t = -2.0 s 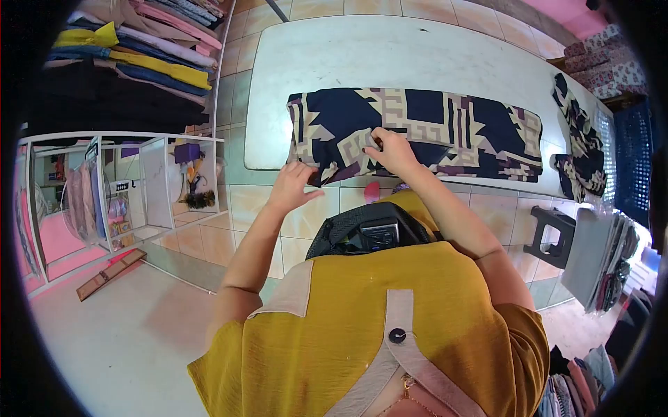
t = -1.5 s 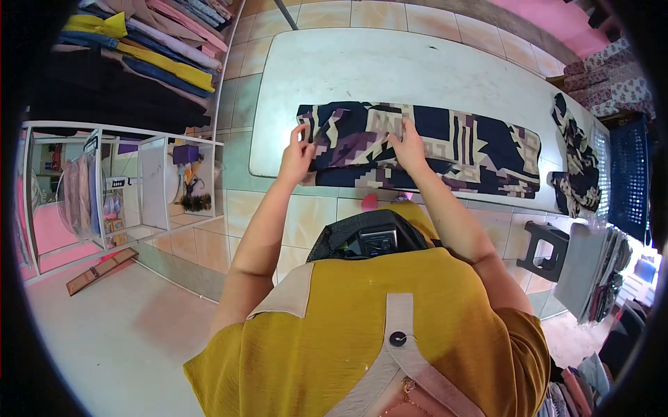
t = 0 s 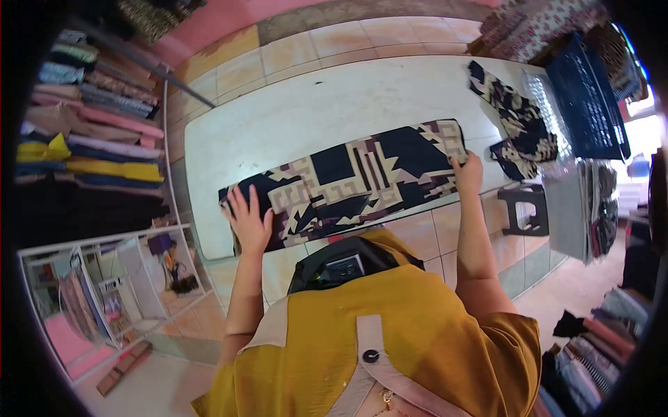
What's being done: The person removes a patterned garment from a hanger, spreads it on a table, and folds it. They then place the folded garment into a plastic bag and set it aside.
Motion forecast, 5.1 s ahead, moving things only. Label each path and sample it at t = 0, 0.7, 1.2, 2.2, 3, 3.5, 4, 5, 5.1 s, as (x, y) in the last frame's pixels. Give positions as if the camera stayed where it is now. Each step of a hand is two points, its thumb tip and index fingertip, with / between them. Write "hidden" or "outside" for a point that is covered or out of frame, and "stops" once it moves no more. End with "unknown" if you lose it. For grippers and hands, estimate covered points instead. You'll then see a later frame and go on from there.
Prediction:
navy, purple and cream patterned shirt: (350, 183) (282, 213) (278, 208) (297, 182) (296, 184) (294, 183) (199, 227) (216, 171) (218, 172)
left hand: (271, 209)/(251, 185) (206, 221)/(234, 203) (232, 224)/(219, 205) (260, 212)/(257, 196) (258, 229)/(252, 215) (278, 250)/(268, 228) (147, 223)/(145, 214) (231, 201)/(207, 189) (232, 206)/(208, 191)
right hand: (452, 161)/(468, 152) (307, 206)/(303, 167) (321, 201)/(320, 175) (314, 215)/(300, 196) (321, 260)/(306, 239) (313, 229)/(298, 222) (207, 196)/(203, 187) (322, 148)/(317, 136) (361, 156)/(358, 145)

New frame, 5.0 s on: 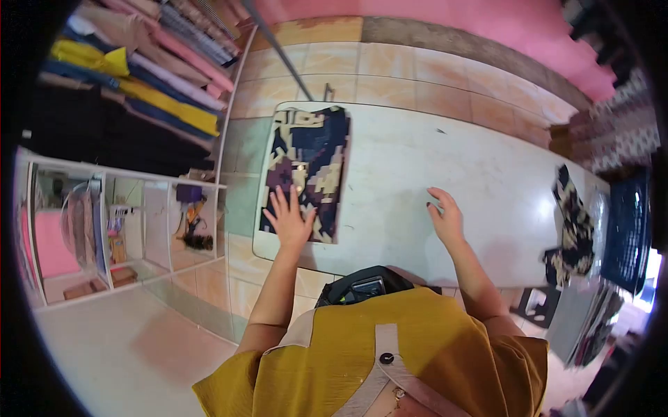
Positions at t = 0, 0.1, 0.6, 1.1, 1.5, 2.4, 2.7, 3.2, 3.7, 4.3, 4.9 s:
navy, purple and cream patterned trousers: (573, 227) (573, 227) (573, 227) (570, 237) (553, 222) (467, 226) (510, 210) (474, 212) (496, 230) (529, 242) (519, 243)
left hand: (311, 209)/(289, 186) (308, 212)/(289, 188) (309, 218)/(294, 197) (442, 229)/(434, 207) (512, 231)/(502, 221) (399, 195)/(366, 186) (414, 164)/(407, 147) (360, 229)/(365, 217) (401, 252)/(421, 229) (363, 251)/(371, 241) (380, 220)/(374, 215)
right hand: (428, 202)/(429, 189) (457, 224)/(459, 212) (545, 284)/(549, 279) (581, 259)/(587, 263) (535, 272)/(537, 262) (558, 244)/(563, 217) (582, 222)/(582, 208) (570, 250)/(575, 241) (571, 224)/(573, 211) (614, 269)/(614, 265) (575, 286)/(572, 289)

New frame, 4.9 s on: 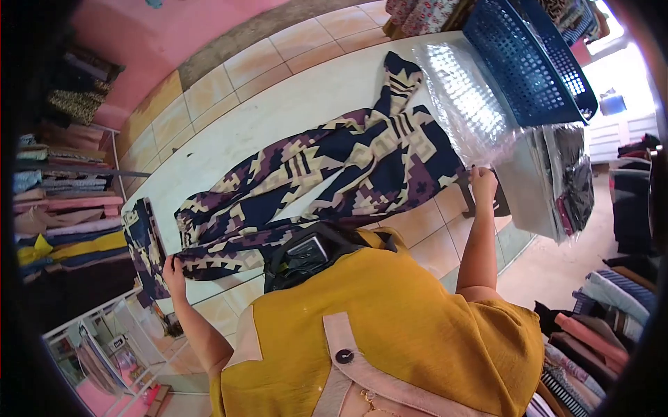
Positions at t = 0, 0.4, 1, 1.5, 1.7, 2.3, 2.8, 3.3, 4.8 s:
navy, purple and cream patterned trousers: (318, 186) (321, 187) (314, 183) (268, 179) (264, 180) (301, 184) (288, 182) (301, 183) (347, 160)
left hand: (175, 257)/(175, 255) (186, 264)/(183, 257) (210, 205)/(205, 191) (180, 243)/(180, 239) (170, 239)/(170, 234) (176, 236)/(172, 234) (171, 249)/(168, 250) (207, 203)/(203, 194) (421, 110)/(413, 100)
right hand: (474, 167)/(474, 172) (462, 167)/(464, 171) (528, 154)/(528, 143) (422, 96)/(422, 93) (383, 94)/(390, 90) (415, 97)/(417, 91) (417, 115)/(420, 110) (447, 132)/(443, 128) (431, 110)/(425, 106)

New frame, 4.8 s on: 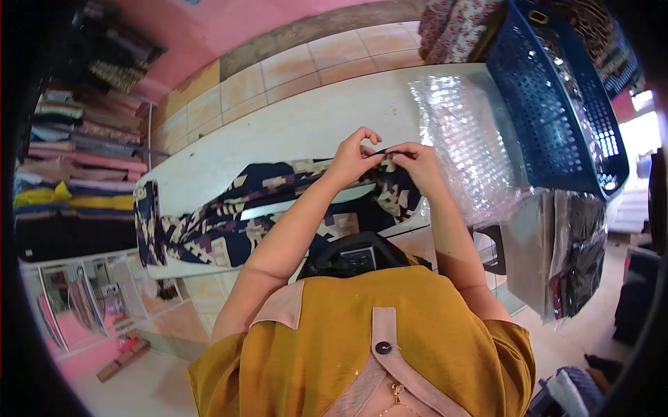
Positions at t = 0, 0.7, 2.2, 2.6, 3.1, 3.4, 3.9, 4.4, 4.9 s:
navy, purple and cream patterned trousers: (287, 198) (261, 220) (244, 210) (214, 185) (237, 158) (260, 194) (260, 196) (265, 191) (263, 185)
left hand: (382, 157)/(375, 145) (179, 241)/(175, 235) (170, 215)/(169, 208) (127, 204)/(129, 193) (142, 226)/(143, 220) (156, 246)/(160, 240) (207, 215)/(201, 198) (188, 177)/(188, 171) (217, 245)/(219, 235)
right hand: (393, 158)/(389, 153) (440, 121)/(439, 116) (476, 150)/(484, 147) (477, 90)/(480, 85) (455, 153)/(454, 136) (435, 183)/(440, 173) (332, 180)/(338, 159) (396, 139)/(389, 125) (396, 199)/(397, 195)

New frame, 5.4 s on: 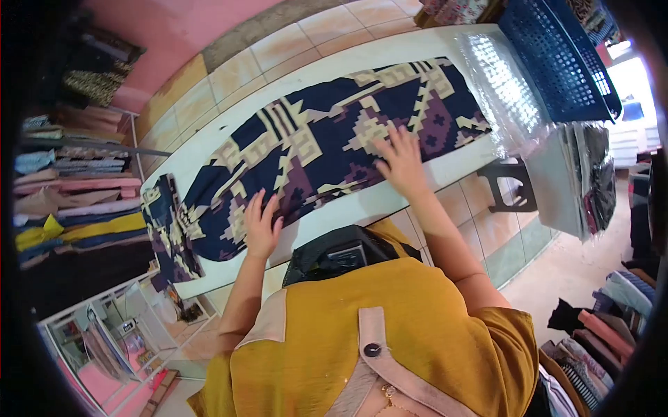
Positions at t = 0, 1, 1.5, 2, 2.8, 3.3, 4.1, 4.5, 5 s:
navy, purple and cream patterned trousers: (324, 149) (321, 147) (337, 141) (339, 153) (299, 175) (313, 173) (350, 156) (339, 158) (272, 191)
left hand: (279, 219)/(275, 197) (219, 177)/(209, 164) (239, 163)/(241, 151) (287, 168)/(283, 144) (204, 223)/(187, 209) (233, 244)/(220, 228) (320, 183)/(301, 157) (321, 178)/(307, 153) (242, 164)/(280, 153)
right hand: (380, 161)/(381, 142) (441, 72)/(438, 61) (452, 73)/(450, 66) (350, 134)/(344, 109) (415, 121)/(420, 98) (372, 193)/(359, 174) (466, 98)/(470, 90) (459, 96)/(468, 92) (306, 154)/(301, 133)

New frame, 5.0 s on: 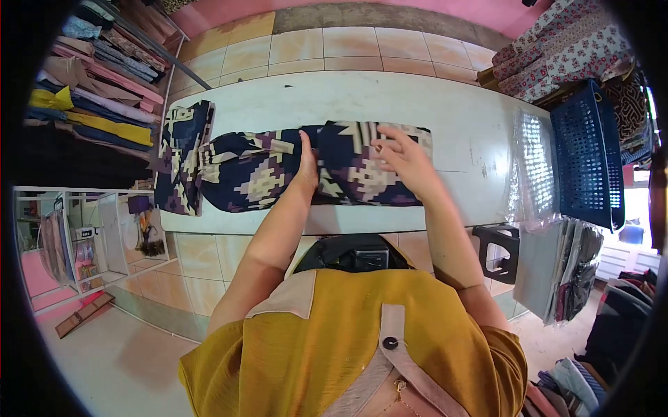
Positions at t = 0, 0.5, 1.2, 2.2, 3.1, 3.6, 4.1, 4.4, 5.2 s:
navy, purple and cream patterned trousers: (324, 165) (307, 163) (327, 152) (293, 166) (375, 160) (413, 160) (432, 156) (426, 154) (386, 154)
left hand: (303, 128)/(337, 136) (325, 141)/(340, 145) (317, 168)/(307, 139) (211, 176)/(208, 181) (323, 140)/(321, 128) (364, 155)/(358, 156) (388, 132)/(387, 126) (392, 172)/(397, 146) (196, 182)/(192, 164)
right hand: (382, 147)/(381, 128) (411, 164)/(413, 152) (351, 129)/(349, 117) (310, 190)/(304, 160) (412, 164)/(415, 154) (444, 139)/(450, 133) (409, 189)/(420, 163) (416, 160)/(425, 134) (322, 151)/(318, 134)

